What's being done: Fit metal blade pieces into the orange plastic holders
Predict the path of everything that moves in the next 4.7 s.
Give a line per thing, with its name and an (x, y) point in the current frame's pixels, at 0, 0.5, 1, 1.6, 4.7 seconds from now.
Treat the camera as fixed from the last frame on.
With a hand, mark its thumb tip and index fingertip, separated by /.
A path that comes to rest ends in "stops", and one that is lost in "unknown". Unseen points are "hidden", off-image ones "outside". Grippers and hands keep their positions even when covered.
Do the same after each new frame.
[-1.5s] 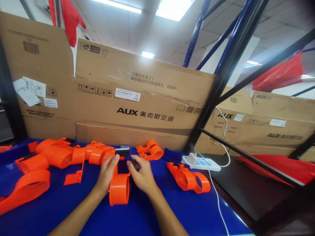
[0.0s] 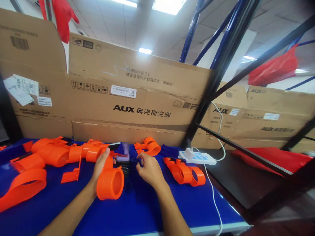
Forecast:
orange plastic holder: (110, 180) (115, 183) (123, 190) (114, 189) (101, 179)
left hand: (109, 148)/(113, 155) (120, 153)/(119, 155) (124, 157)/(126, 158) (121, 154)/(117, 173) (105, 147)/(105, 150)
right hand: (140, 164)/(138, 158) (129, 162)/(130, 147) (131, 163)/(128, 149) (128, 164)/(126, 149) (119, 169)/(121, 164)

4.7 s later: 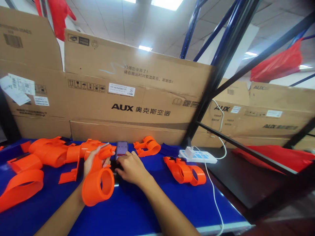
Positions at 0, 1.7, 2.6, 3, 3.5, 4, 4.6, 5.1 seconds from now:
orange plastic holder: (98, 180) (101, 174) (163, 145) (155, 153) (154, 157) stops
orange plastic holder: (180, 171) (180, 171) (180, 171) (180, 171) (180, 172) (181, 168) (142, 166) (118, 177)
left hand: (103, 147)/(103, 150) (102, 143)/(102, 150) (109, 148)/(118, 153) (109, 148)/(115, 153) (111, 150)/(116, 154) (113, 152)/(116, 155) (121, 160)/(127, 155) (115, 151)/(119, 150)
right hand: (118, 169)/(119, 164) (122, 168)/(119, 168) (172, 143)/(163, 136) (162, 151)/(156, 145) (174, 164)/(176, 159) (179, 158)/(181, 159) (144, 159)/(145, 156) (126, 152)/(125, 152)

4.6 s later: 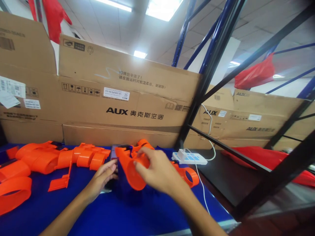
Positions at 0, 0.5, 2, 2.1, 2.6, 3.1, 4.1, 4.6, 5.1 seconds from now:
orange plastic holder: (133, 168) (111, 181) (91, 186) (92, 186) (97, 187) (98, 190) (113, 194) (109, 197) (105, 199)
blue plastic sheet: hidden (133, 183) (134, 170) (146, 166) (155, 180) (151, 179) stops
left hand: (115, 163)/(121, 158) (109, 155)/(113, 153) (98, 151)/(103, 156) (98, 151)/(104, 155) (103, 155)/(107, 159) (105, 155)/(109, 161) (116, 160)/(115, 168) (116, 160)/(115, 171) (116, 159)/(112, 175)
right hand: (138, 162)/(138, 159) (119, 155)/(119, 155) (136, 154)/(132, 153) (145, 153)/(141, 152) (153, 169)/(153, 168) (146, 179)/(145, 170) (122, 168)/(120, 153) stops

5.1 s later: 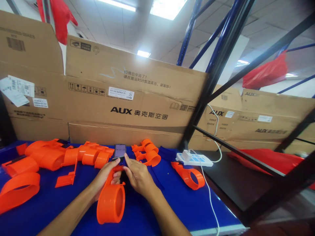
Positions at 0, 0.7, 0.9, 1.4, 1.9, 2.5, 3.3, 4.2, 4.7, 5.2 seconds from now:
orange plastic holder: (111, 198) (113, 193) (105, 183) (114, 195) (104, 183) (107, 183) hidden (109, 172) (131, 167) (180, 175)
metal blade piece: hidden (117, 158) (107, 152) (119, 160) (132, 157) hidden hidden hidden hidden hidden
metal blade piece: hidden hidden hidden hidden hidden (124, 170) (138, 153) hidden hidden hidden
left hand: (120, 158)/(116, 174) (119, 158)/(116, 168) (106, 150)/(105, 165) (121, 160)/(120, 167) (106, 150)/(108, 160) (106, 151)/(108, 159) unknown
right hand: (126, 168)/(123, 152) (138, 157)/(135, 161) (130, 166)/(131, 169) (129, 165)/(125, 155) (136, 161)/(133, 157) (126, 170)/(126, 165) (141, 155)/(140, 158) (123, 167)/(118, 161) (136, 173)/(135, 163) (188, 171)/(188, 172)

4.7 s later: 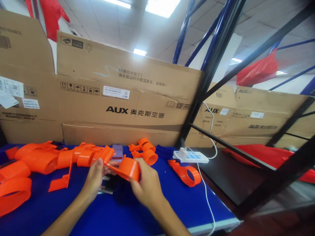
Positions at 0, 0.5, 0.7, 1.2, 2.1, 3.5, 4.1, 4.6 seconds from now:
orange plastic holder: (125, 168) (176, 174) (174, 175) (170, 181) stops
orange plastic holder: (188, 174) (188, 175) (188, 175) (189, 175) (134, 165) (100, 185) (106, 188) (116, 197)
blue plastic sheet: hidden hidden hidden (135, 183) hidden (144, 165) (146, 176) hidden
left hand: (102, 156)/(113, 156) (100, 152)/(112, 157) (102, 153)/(111, 156) (104, 155)/(112, 158) (114, 162)/(121, 156) (102, 153)/(107, 160) (110, 157)/(108, 160) (118, 162)/(119, 163)
right hand: (132, 173)/(131, 163) (184, 168)/(184, 169) (181, 169)/(183, 171) (185, 168)/(189, 164) (141, 166)/(139, 151) (143, 152)/(140, 147) (146, 157)/(143, 157) (123, 169)/(120, 154)

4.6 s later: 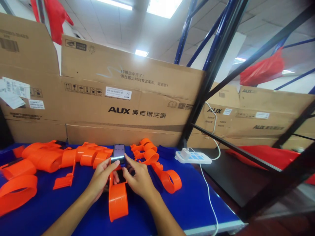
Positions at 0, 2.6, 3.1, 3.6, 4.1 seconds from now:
orange plastic holder: (118, 195) (86, 185) (111, 197) (98, 187) (103, 183)
left hand: (120, 161)/(120, 162) (97, 150)/(97, 157) (115, 156)/(118, 165) (104, 151)/(109, 152) (102, 148)/(109, 150)
right hand: (124, 168)/(122, 154) (127, 166)/(126, 162) (125, 163)/(122, 157) (131, 155)/(129, 158) (121, 146)/(122, 142)

